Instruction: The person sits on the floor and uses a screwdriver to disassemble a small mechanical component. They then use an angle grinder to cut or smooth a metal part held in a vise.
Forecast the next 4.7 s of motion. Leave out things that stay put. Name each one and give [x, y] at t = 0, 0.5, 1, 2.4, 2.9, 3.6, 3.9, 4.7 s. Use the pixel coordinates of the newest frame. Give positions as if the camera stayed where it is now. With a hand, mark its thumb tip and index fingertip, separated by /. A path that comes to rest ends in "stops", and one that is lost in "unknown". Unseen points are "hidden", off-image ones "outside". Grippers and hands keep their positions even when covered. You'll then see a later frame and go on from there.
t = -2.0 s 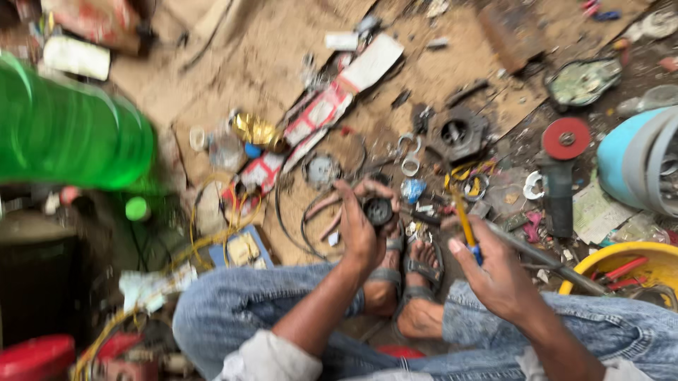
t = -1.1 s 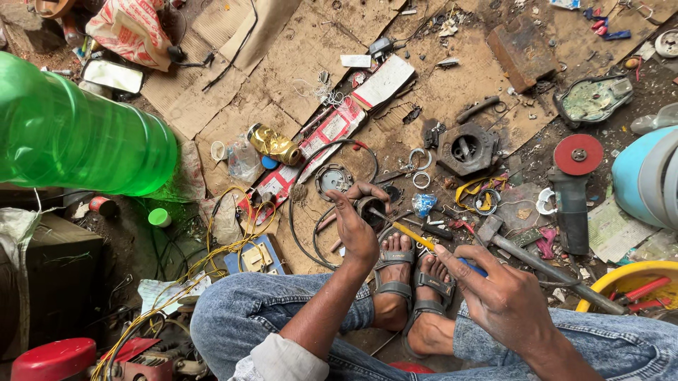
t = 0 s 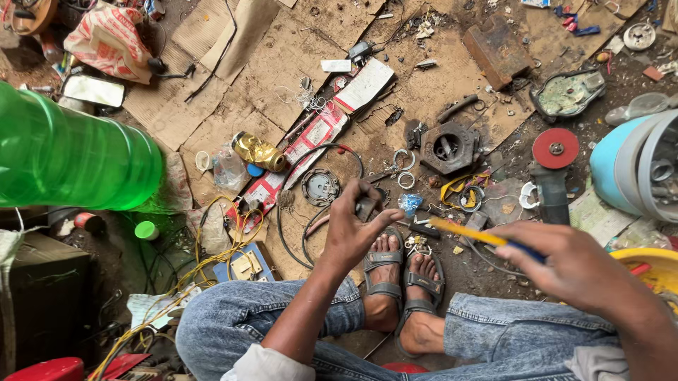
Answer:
yellow screwdriver with blue handle: [475, 235] [459, 234] [485, 226] [434, 240] [446, 250] [454, 232] [490, 209] [473, 212]
small round black component: [367, 206] [431, 251] [435, 256] [421, 244] [438, 250] [440, 247] [454, 235] [463, 264]
left hand: [403, 214]/[377, 206] [441, 274]/[436, 237] [458, 287]/[448, 241] [403, 202]/[435, 209] [402, 219]/[436, 234] [415, 215]/[448, 223] [465, 236]/[466, 214] [477, 295]/[466, 234]
right hand: [494, 251]/[482, 229] [437, 269]/[444, 243] [454, 273]/[456, 244] [427, 260]/[418, 217] [438, 276]/[435, 222] [441, 274]/[437, 218] [458, 262]/[457, 213] [494, 265]/[450, 248]

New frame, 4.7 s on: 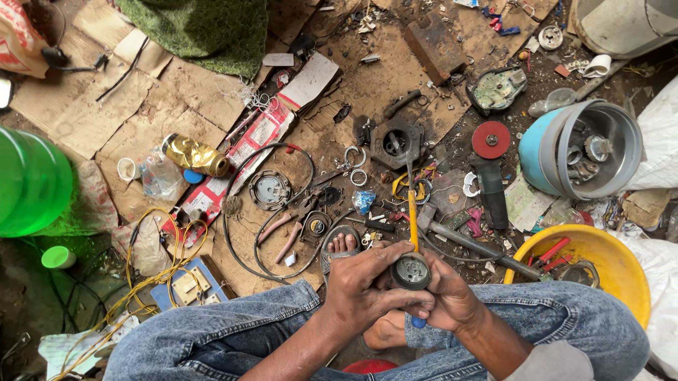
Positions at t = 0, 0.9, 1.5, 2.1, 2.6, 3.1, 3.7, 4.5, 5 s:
yellow screwdriver with blue handle: [413, 222] [415, 226] [426, 226] [478, 194] [420, 275] [414, 286] stops
small round black component: [410, 271] [410, 273] [406, 266] [383, 228] [373, 202] [391, 156] [393, 164] stops
hammer: [466, 241] [466, 241] [466, 241] [466, 241] [466, 241] [467, 221] [522, 153] [438, 162] [427, 173]
left hand: [425, 302]/[409, 244] [426, 300]/[408, 246] [423, 289]/[408, 237] [393, 248]/[384, 212] [382, 212]/[369, 191] [396, 169]/[393, 147] [396, 177]/[391, 153] stops
right hand: [437, 268]/[397, 254] [438, 268]/[399, 263] [431, 264]/[398, 255] [479, 222]/[472, 203] [426, 288]/[426, 276] [456, 257]/[463, 247] [480, 200]/[482, 203] [438, 207]/[446, 207] [431, 206]/[442, 203]

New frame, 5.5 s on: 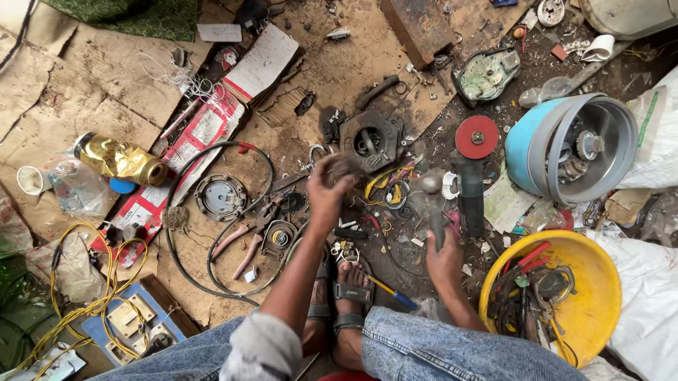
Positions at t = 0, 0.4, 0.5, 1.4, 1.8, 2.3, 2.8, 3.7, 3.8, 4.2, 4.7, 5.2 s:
small round black component: [340, 170] [304, 202] [306, 204] [341, 188] [343, 195] [402, 214] [362, 224] [350, 275] [359, 284] [337, 304] [337, 315] [333, 298]
hammer: [433, 210] [428, 234] stops
left hand: [350, 179]/[340, 157] [302, 188]/[301, 200] [307, 191]/[306, 201] [335, 199]/[343, 186] [345, 187]/[344, 182] [396, 209]/[399, 194] [362, 202]/[365, 206] [338, 234]/[379, 237] [341, 239]/[387, 247] [325, 265]/[347, 277] [340, 293]/[344, 276] [346, 286]/[346, 270]
right hand: [430, 231]/[437, 234] [396, 177]/[394, 152] [394, 173]/[385, 151] [378, 164]/[383, 153] [375, 189]/[381, 187] [403, 218]/[400, 206] [430, 259]/[428, 256] [377, 243]/[376, 237] [377, 244]/[379, 233] [485, 216]/[468, 215] [636, 210]/[621, 198] [354, 173]/[344, 166]

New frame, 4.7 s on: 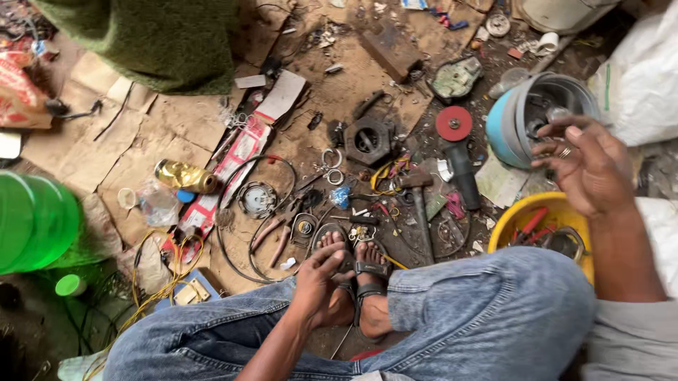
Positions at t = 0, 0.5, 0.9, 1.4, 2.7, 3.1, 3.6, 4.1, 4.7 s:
small round black component: [337, 271] [332, 259] [329, 251] [309, 250] [301, 157] stops
metal housing with round hub: [304, 226] [304, 226] [304, 226] [304, 226] [288, 219] [269, 186] [327, 264] [335, 282] [336, 283]
black-handled screwdriver: [362, 219] [362, 219] [362, 219] [362, 219] hidden hidden [346, 267] [339, 288] [335, 289]
small brass piece: hidden hidden hidden hidden hidden hidden [316, 261] [332, 279] [330, 277]
left hand: [339, 254]/[343, 244] [347, 254]/[348, 244] [349, 257]/[344, 247] [333, 252]/[332, 242] [293, 219]/[279, 213] [257, 182]/[272, 171] [273, 244]/[328, 233] [292, 264]/[310, 240] [305, 253]/[309, 236]
right hand: [570, 131]/[559, 128] [353, 169]/[344, 165] [344, 174]/[334, 168] [330, 176]/[328, 164] [333, 229]/[337, 214] [316, 171]/[317, 153] [327, 294]/[313, 244] [330, 306]/[313, 257] [337, 310]/[324, 257]

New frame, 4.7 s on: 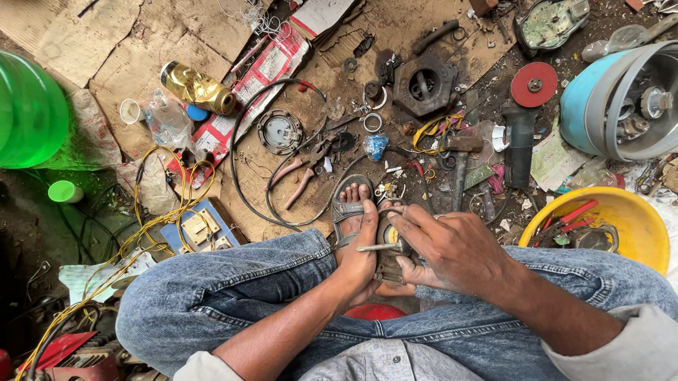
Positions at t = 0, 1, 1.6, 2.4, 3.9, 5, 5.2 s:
metal housing with round hub: [393, 241] [352, 211] [349, 208] [365, 218] [384, 255] [388, 253] [385, 261]
black-handled screwdriver: [392, 248] [386, 231] [384, 226] [418, 225] [415, 233] [406, 228] [406, 229]
flat dark metal ring: hidden [350, 194] [345, 189] [364, 200] [384, 241] hidden hidden
small brass piece: [390, 235] [343, 206] [338, 206] [356, 216] [379, 250] [387, 250] [385, 256]
left hand: [370, 207]/[368, 187] [315, 174]/[360, 170] [310, 181]/[350, 173] [320, 188]/[374, 185] [370, 202]/[407, 229] [385, 209]/[398, 225] [384, 212]/[399, 233]
right hand: [403, 273]/[397, 215] [425, 262]/[398, 230] [400, 253]/[386, 218] [406, 235]/[403, 206] [414, 248]/[414, 235] [404, 260]/[416, 238] [405, 263]/[413, 241]

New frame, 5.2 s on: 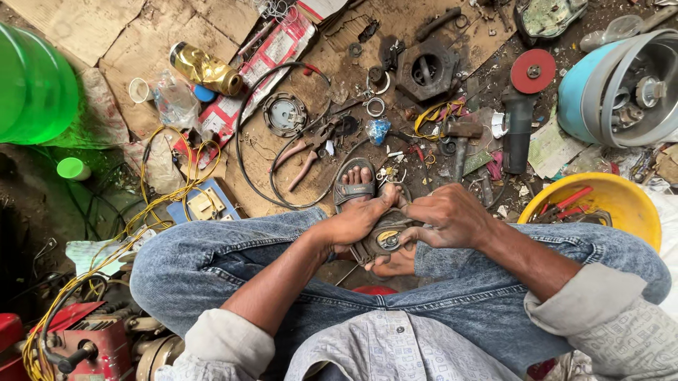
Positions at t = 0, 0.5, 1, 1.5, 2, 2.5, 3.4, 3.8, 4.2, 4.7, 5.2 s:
metal housing with round hub: [386, 239] [386, 204] [393, 207] [373, 199] [382, 199] [378, 204] [390, 206] [374, 194] [374, 193] [370, 199] [367, 199]
black-handled screwdriver: [407, 207] [415, 201] [404, 198] [439, 189] [414, 213] [446, 188] [417, 217] [418, 224] [397, 244] [395, 281] [404, 247]
flat dark metal ring: hidden hidden hidden [423, 182] [349, 79] stops
small brass piece: [386, 235] [380, 222] [375, 209] [369, 195] [377, 198] [417, 176] [379, 127] [360, 102] stops
left hand: [386, 191]/[400, 213] [360, 169]/[400, 178] [374, 174]/[397, 175] [345, 163]/[384, 162] [355, 166]/[397, 167] [354, 168]/[396, 169] [364, 165]/[410, 173] [338, 156]/[389, 162] [328, 157]/[382, 157] [324, 161]/[376, 162] [321, 161]/[378, 164]
right hand: [405, 240]/[414, 219] [391, 231]/[397, 182] [384, 232]/[391, 183] [413, 208]/[418, 165] [387, 225]/[388, 183] [415, 193]/[415, 166] [393, 225]/[395, 189] [395, 233]/[393, 204] [384, 248]/[385, 223] [380, 254]/[390, 243] [407, 243]/[389, 220]

